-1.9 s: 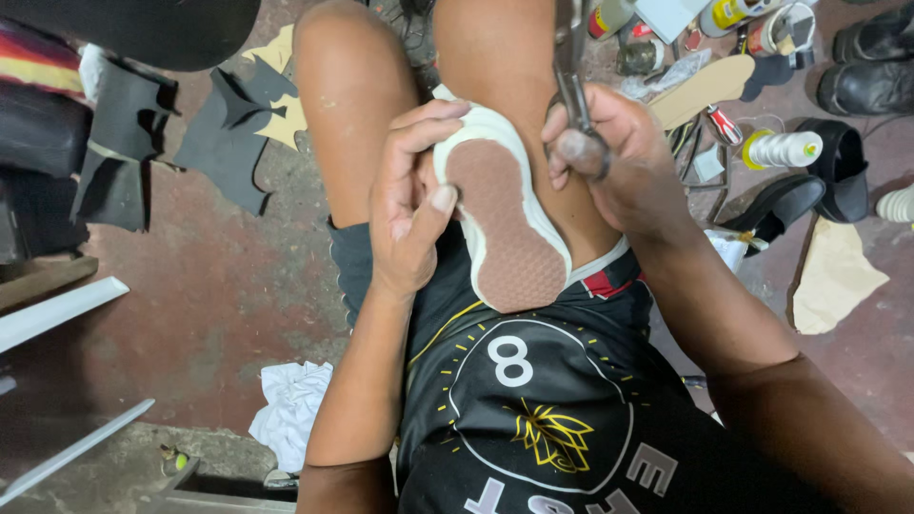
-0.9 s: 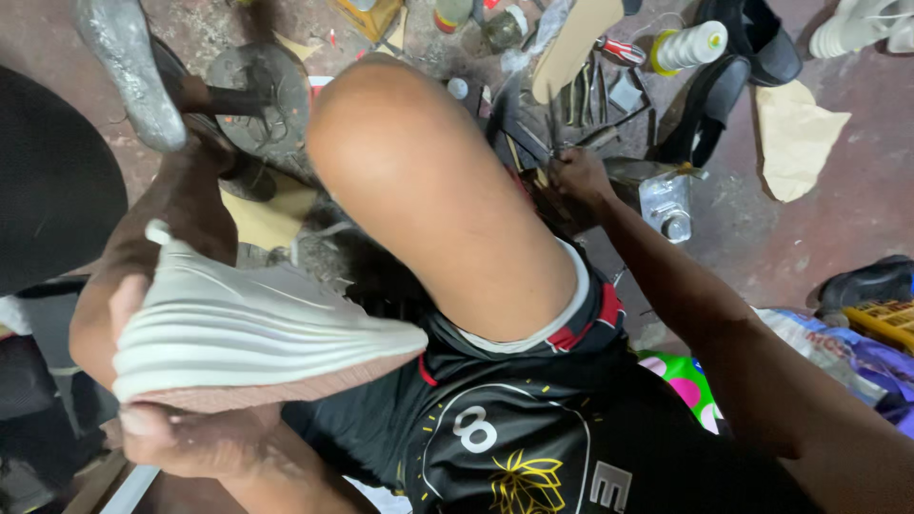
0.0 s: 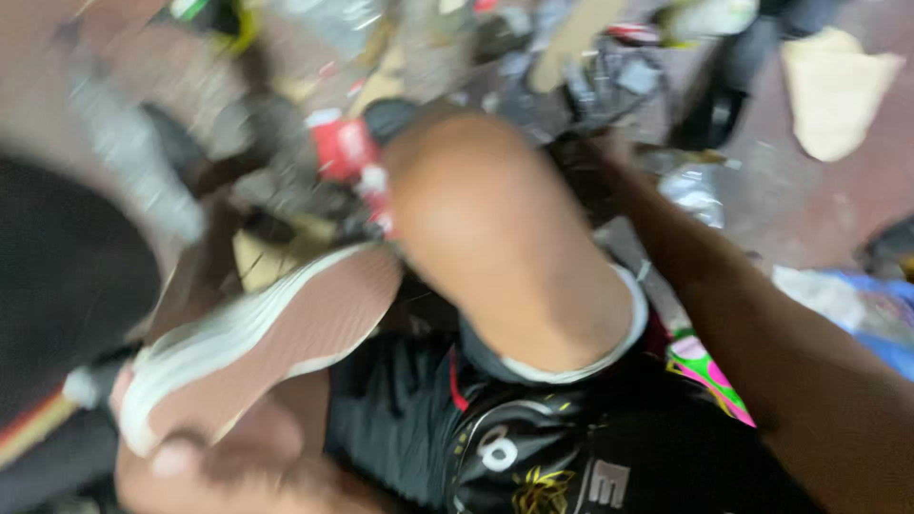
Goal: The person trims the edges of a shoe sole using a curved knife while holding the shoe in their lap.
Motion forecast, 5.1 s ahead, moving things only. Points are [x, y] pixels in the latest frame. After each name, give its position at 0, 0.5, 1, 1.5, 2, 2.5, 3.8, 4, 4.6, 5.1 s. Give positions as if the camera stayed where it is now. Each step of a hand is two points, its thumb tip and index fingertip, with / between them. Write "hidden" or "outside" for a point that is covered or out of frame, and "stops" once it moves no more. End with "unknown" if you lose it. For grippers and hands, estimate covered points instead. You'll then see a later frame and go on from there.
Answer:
white sneaker with pinkish-brown sole: [257, 347] [233, 397] [380, 285] [220, 380] [267, 314] [191, 309] [173, 281] [212, 251] [198, 261] [202, 272]
curved knife with dark handle: hidden hidden hidden [554, 72] outside [505, 227] [494, 280] [464, 367] [411, 359] [381, 366]
left hand: [165, 455]/[127, 365] [223, 413]/[175, 338] [302, 420]/[261, 317] [156, 444]/[59, 444] [335, 336]/[178, 275] [102, 345]/[64, 266] [43, 318]/outside [93, 276]/[85, 193] [100, 292]/[46, 214] [110, 285]/[35, 223]
right hand: [562, 124]/[566, 138] [543, 164]/[558, 148] [542, 147]/[556, 141] [569, 126]/[585, 134] [723, 60]/[717, 88] [668, 205]/[583, 203] [521, 306]/[476, 231] [419, 378]/[397, 313] [347, 350]/[307, 301] [326, 368]/[288, 306]

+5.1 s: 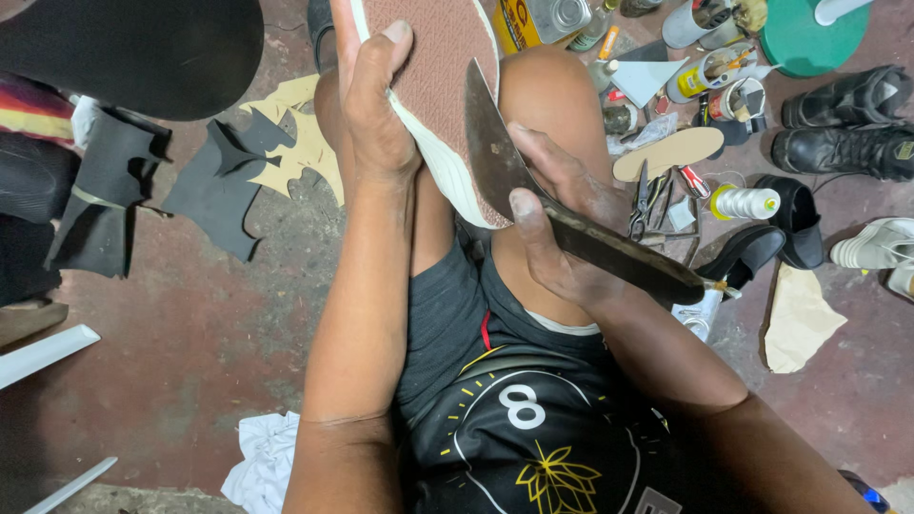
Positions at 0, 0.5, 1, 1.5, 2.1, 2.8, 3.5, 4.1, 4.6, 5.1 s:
curved knife with dark handle: [560, 217] [556, 217] [553, 216] [536, 208] [531, 211] [538, 204] [538, 216] [541, 209] [542, 194] [540, 211]
left hand: [397, 43]/outside [397, 39]/outside [396, 36]/outside [394, 39]/outside [388, 36]/outside [382, 30]/outside [379, 9]/outside [387, 28]/outside [386, 20]/outside [378, 31]/[372, 13]
right hand: [519, 194]/[526, 133] [518, 189]/[529, 125] [511, 185]/[519, 120] [506, 187]/[512, 131] [506, 194]/[508, 141] [501, 185]/[506, 131] [506, 198]/[517, 139] [507, 191]/[516, 133] [510, 179]/[513, 119] [505, 190]/[516, 133]

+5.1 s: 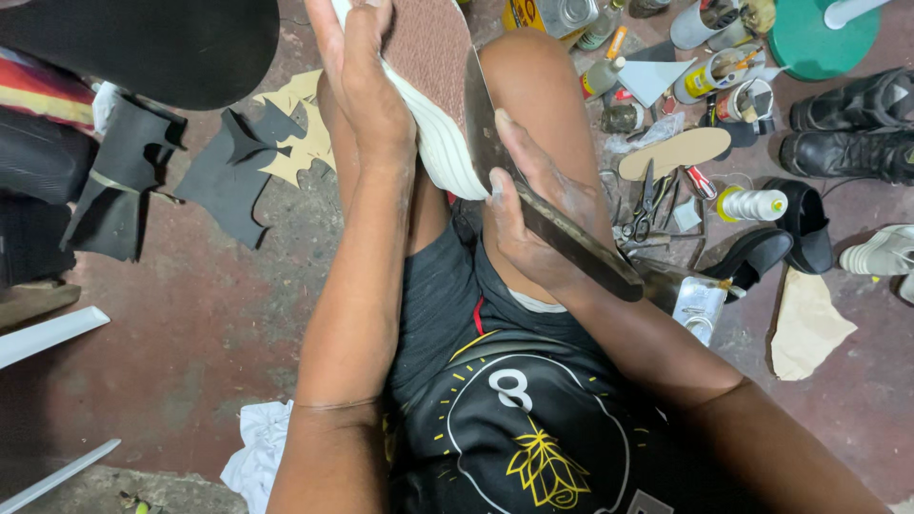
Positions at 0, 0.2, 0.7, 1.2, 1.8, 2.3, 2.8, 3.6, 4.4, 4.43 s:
white sneaker with pinkish-brown sole: [428, 71] [427, 71] [418, 68] [410, 76] [405, 100] [394, 111] [403, 118] [414, 104] [396, 109] [394, 109]
curved knife with dark handle: [531, 200] [528, 190] [539, 168] [561, 164] [539, 201] [534, 216] [548, 217] [548, 211] [544, 218] [543, 217]
left hand: [374, 16]/outside [366, 9]/[372, 16] [356, 10]/outside [384, 132]/[388, 141] [438, 196]/[426, 210] [413, 210]/[408, 186] [432, 212]/[418, 199] [441, 195]/[429, 190] [433, 201]/[419, 203] [434, 201]/[421, 204]
right hand: [498, 179]/[508, 121] [494, 167]/[508, 106] [506, 147]/[509, 93] [531, 148]/[536, 90] [500, 189]/[510, 124] [492, 209]/[504, 144] [502, 206]/[511, 139] [504, 208]/[515, 145] [501, 212]/[507, 151] [501, 211]/[508, 150]

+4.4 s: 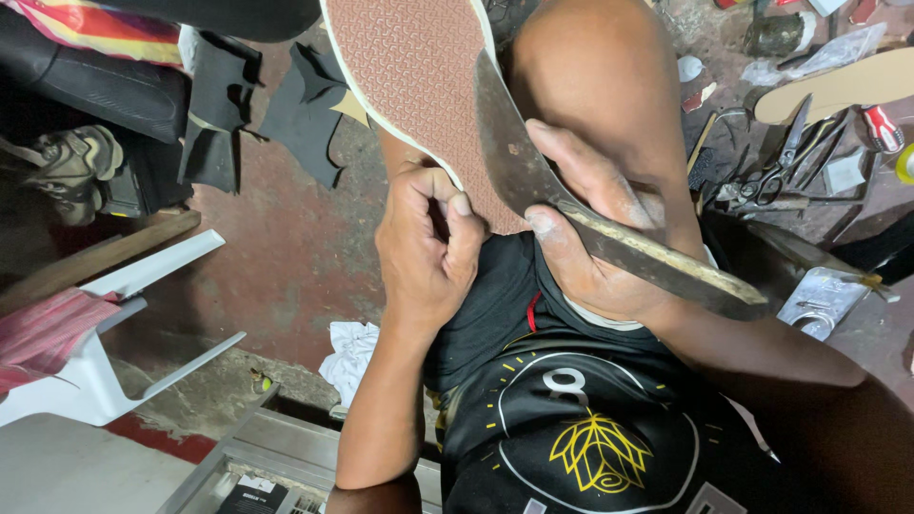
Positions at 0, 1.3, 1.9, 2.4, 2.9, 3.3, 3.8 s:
white sneaker with pinkish-brown sole: [417, 86] [461, 66] [465, 59] [463, 56] stops
curved knife with dark handle: [586, 221] [573, 223] [573, 213] [571, 211] [580, 207] [578, 207] [564, 222]
left hand: [463, 191]/[448, 193] outside outside outside outside outside outside
right hand: [536, 209]/[547, 137] [528, 195]/[547, 114] [528, 185]/[554, 112] [527, 182]/[546, 106] [539, 185]/[561, 104] [537, 186]/[558, 107] [534, 192]/[538, 123]

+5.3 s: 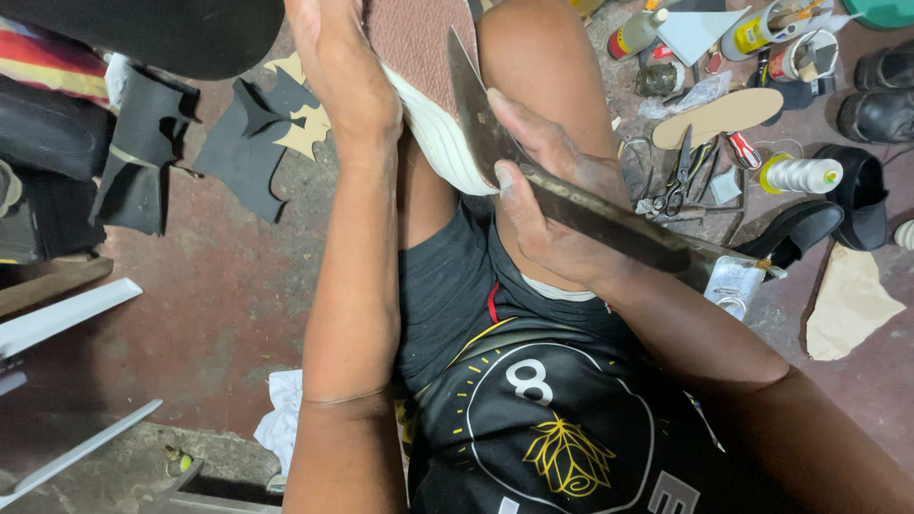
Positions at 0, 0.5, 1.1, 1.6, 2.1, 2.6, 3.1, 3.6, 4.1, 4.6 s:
white sneaker with pinkish-brown sole: [421, 66] [421, 66] [409, 81] [421, 77] [396, 84] [396, 98] [415, 91] [432, 88] [434, 87] hidden
curved knife with dark handle: [543, 183] [582, 168] [575, 177] [569, 192] [565, 200] [565, 220] [530, 233] [529, 245] [603, 198] [583, 206]
left hand: outside [326, 4]/outside [446, 165]/[434, 168] [460, 174]/[443, 182] [444, 191]/[434, 194] [446, 204]/[434, 203] [461, 191]/[447, 189] [468, 190]/[454, 187] [377, 151]/[404, 176] unknown
right hand: [503, 168]/[508, 101] [544, 155]/[537, 89] [535, 165]/[533, 100] [531, 186]/[530, 114] [521, 195]/[521, 121] [522, 212]/[534, 146] [496, 212]/[504, 149] [503, 228]/[496, 161] [560, 185]/[573, 122] [534, 188]/[543, 117]

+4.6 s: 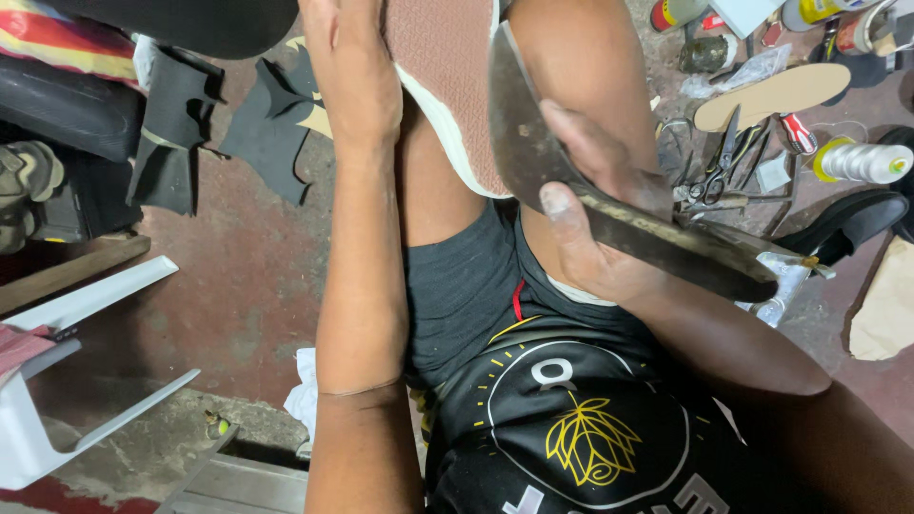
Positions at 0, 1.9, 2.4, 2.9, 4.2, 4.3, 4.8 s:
curved knife with dark handle: [603, 207] [547, 216] [538, 199] [543, 227] [532, 192] [531, 187] [540, 203]
right hand: [551, 186]/[563, 111] [507, 197]/[510, 139] [504, 174]/[502, 108] [511, 193]/[517, 134] [503, 162]/[508, 106] [501, 156]/[505, 98] [505, 171]/[511, 113]

